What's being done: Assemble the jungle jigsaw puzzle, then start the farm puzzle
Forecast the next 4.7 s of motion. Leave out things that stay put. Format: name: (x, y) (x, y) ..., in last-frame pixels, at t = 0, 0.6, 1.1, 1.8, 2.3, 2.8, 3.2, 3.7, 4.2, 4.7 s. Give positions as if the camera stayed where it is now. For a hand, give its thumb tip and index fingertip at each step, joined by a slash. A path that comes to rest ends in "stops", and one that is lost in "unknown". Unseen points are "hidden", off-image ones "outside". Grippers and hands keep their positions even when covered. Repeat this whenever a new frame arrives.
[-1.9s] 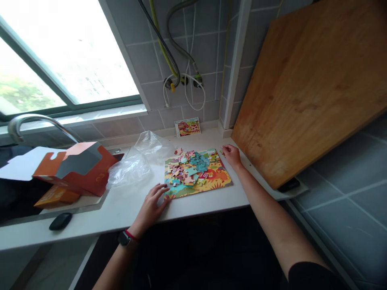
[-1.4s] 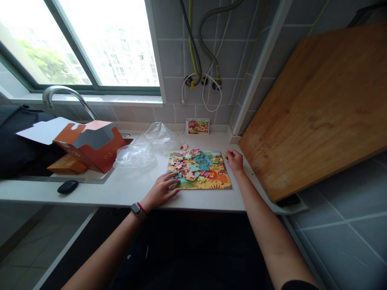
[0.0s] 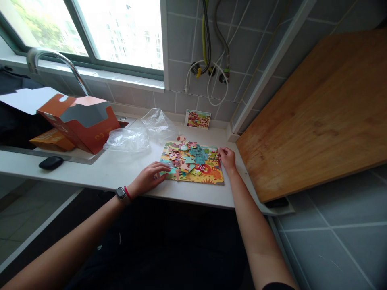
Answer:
left hand: (169, 175)/(172, 173) (186, 171)/(191, 166) (177, 153)/(182, 151) (202, 170)/(205, 160) (202, 166)/(206, 163) (202, 147)/(201, 146) (206, 150)/(203, 147) (213, 158)/(213, 152) (215, 152)/(214, 148) (212, 163)/(213, 161)
right hand: (218, 147)/(218, 151) (217, 147)/(217, 152) (216, 148)/(216, 152) (218, 148)/(216, 151) (222, 147)/(220, 150) (221, 147)/(219, 150) (219, 147)/(216, 149) (213, 155)/(211, 149) (219, 150)/(221, 150) (222, 150)/(223, 152)

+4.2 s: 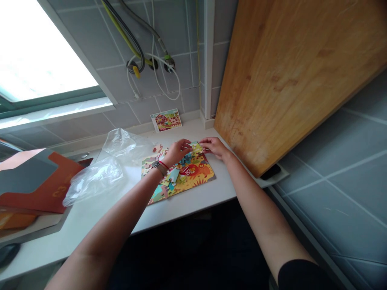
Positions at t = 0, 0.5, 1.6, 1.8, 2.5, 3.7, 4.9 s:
red barn door puzzle piece: (187, 172) (187, 172) (187, 172) (187, 172) (187, 172) (181, 171) (187, 163)
left hand: (193, 150)/(191, 145) (196, 161)/(197, 158) (191, 162)/(192, 160) (186, 161)/(187, 159) (183, 158)/(185, 157) (167, 184)/(171, 168) (152, 153)/(153, 143)
right hand: (197, 145)/(199, 144) (201, 143)/(203, 144) (197, 145)/(197, 146) (197, 145)/(197, 147) (196, 145)/(197, 147) (180, 172)/(177, 164) (186, 159)/(183, 155)

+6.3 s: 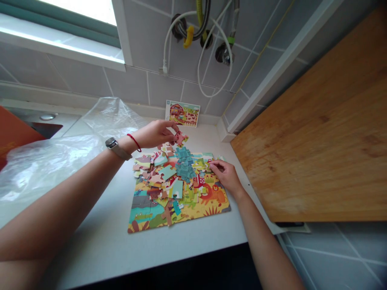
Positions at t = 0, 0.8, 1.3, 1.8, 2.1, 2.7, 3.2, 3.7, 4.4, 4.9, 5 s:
red and pink patterned puzzle piece: (180, 139) (167, 139) stops
pale green puzzle piece: (160, 160) (160, 160) (161, 156) (163, 152) (161, 149) (155, 138) (154, 142) (154, 142) hidden hidden hidden
lime green and brown puzzle piece: hidden hidden hidden hidden (141, 163) (141, 163) (141, 163) (142, 161) (149, 143) stops
left hand: (176, 138)/(178, 135) (164, 135)/(158, 140) (165, 161)/(166, 150) (160, 160)/(162, 151) (158, 156)/(161, 146) (154, 144)/(154, 134) (147, 162)/(145, 151) (137, 167)/(134, 161) (151, 139)/(147, 140) (167, 179)/(168, 161) (169, 180)/(170, 164)

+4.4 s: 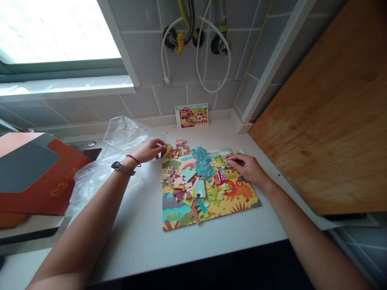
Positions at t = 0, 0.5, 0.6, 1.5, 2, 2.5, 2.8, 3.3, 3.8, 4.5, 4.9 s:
light blue puzzle piece: (188, 173) (188, 173) (188, 173) (175, 151) (175, 151) (175, 151) (175, 151) (175, 151) (175, 151) hidden hidden
light blue puzzle piece with green edge: (200, 188) (200, 188) (200, 188) (200, 188) (200, 188) (200, 188) (200, 188) (200, 188) (189, 174) (178, 156) (178, 156)
left hand: (167, 147)/(164, 148) (188, 180)/(187, 164) (190, 182)/(188, 166) (174, 190)/(180, 172) (166, 171)/(168, 160) (186, 196)/(200, 182) (179, 175)/(183, 173) (188, 207)/(204, 178) (181, 176)/(193, 169) (172, 169)/(174, 159) (163, 178)/(171, 171)

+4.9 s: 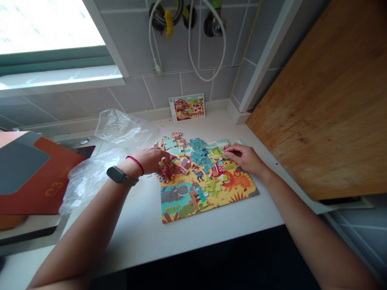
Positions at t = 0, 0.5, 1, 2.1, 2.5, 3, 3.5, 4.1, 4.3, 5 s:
pink puzzle piece: (166, 172) (162, 185) (162, 185) (162, 185) (162, 185) (163, 204) (169, 205) stops
left hand: (161, 172)/(168, 165) (178, 171)/(175, 162) (181, 165)/(178, 158) (175, 176)/(178, 161) (150, 169)/(167, 156) (156, 221)/(165, 195) (163, 225)/(169, 219) (162, 226)/(167, 220) (162, 225)/(167, 220) (164, 225)/(166, 216)
right hand: (225, 153)/(223, 154) (225, 153)/(223, 154) (224, 153)/(223, 154) (225, 152)/(223, 154) (226, 152)/(223, 154) (225, 153)/(223, 155) (225, 152)/(223, 154) (227, 152)/(223, 152) (234, 145)/(229, 146) (237, 143)/(233, 145)

